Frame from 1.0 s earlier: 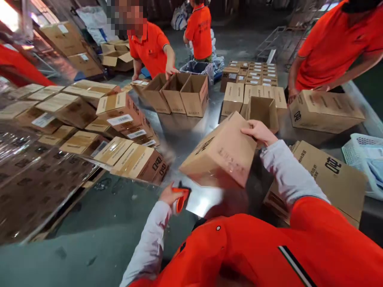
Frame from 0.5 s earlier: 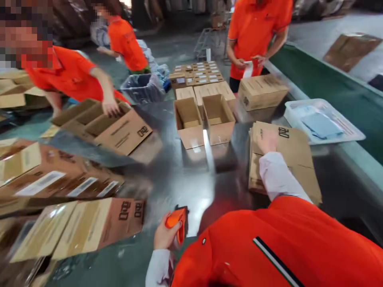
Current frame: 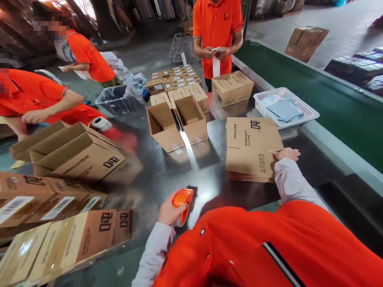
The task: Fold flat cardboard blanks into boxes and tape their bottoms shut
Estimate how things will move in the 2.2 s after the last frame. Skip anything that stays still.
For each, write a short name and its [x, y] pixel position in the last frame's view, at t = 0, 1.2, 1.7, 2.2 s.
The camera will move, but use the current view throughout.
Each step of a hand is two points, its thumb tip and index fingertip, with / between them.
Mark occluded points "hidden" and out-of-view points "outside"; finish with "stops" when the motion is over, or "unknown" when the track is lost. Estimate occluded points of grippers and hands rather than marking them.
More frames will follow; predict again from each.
orange tape dispenser: [183, 204] hidden [157, 174] [169, 175]
brown cardboard box blank: hidden [196, 171] [179, 200] [191, 190]
left hand: [184, 203]/[181, 191] [193, 163]/[191, 163] [173, 182]/[169, 184] [182, 183]/[181, 181]

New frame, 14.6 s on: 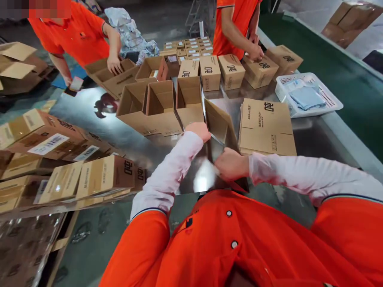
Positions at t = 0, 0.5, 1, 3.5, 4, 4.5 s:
orange tape dispenser: hidden [182, 140] [193, 144] [213, 147] [216, 144] [219, 138]
brown cardboard box blank: [223, 140] [218, 153] [222, 152] [221, 147] [218, 145] [220, 142]
left hand: [207, 134]/[204, 133] [198, 146]/[195, 145] [211, 153]/[205, 153] [217, 158]/[210, 144] [220, 156]/[212, 141] [221, 146]/[215, 133]
right hand: [221, 171]/[222, 172] [210, 143]/[217, 136] [221, 170]/[225, 161] unknown

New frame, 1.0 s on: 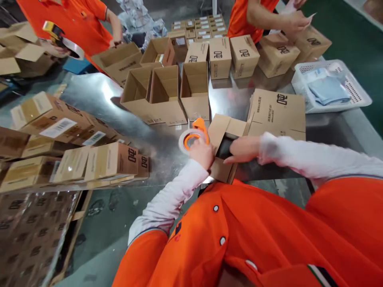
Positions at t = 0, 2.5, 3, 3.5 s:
orange tape dispenser: [195, 136] [215, 141] [219, 137] [222, 131]
brown cardboard box blank: [225, 147] [224, 141] [221, 139] [223, 136]
left hand: [213, 146]/[207, 146] [218, 153]/[212, 137] [222, 151]/[215, 134] [224, 140]/[219, 126]

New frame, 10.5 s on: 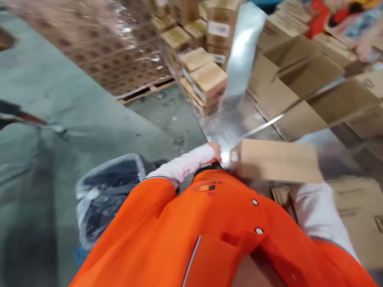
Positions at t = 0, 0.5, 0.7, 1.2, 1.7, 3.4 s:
orange tape dispenser: hidden [219, 156] [230, 152] [238, 149] [244, 155] [272, 120]
brown cardboard box blank: [276, 161] [271, 157] [372, 182] [342, 112] [335, 114] [335, 114]
brown cardboard box blank: [353, 219] [353, 219] [353, 219] [353, 219] [376, 236] [279, 164]
left hand: [223, 156]/[218, 151] [228, 157]/[230, 152] [231, 155]/[236, 150] [238, 151]/[238, 149] [245, 157]/[246, 158] [268, 141]/[266, 138]

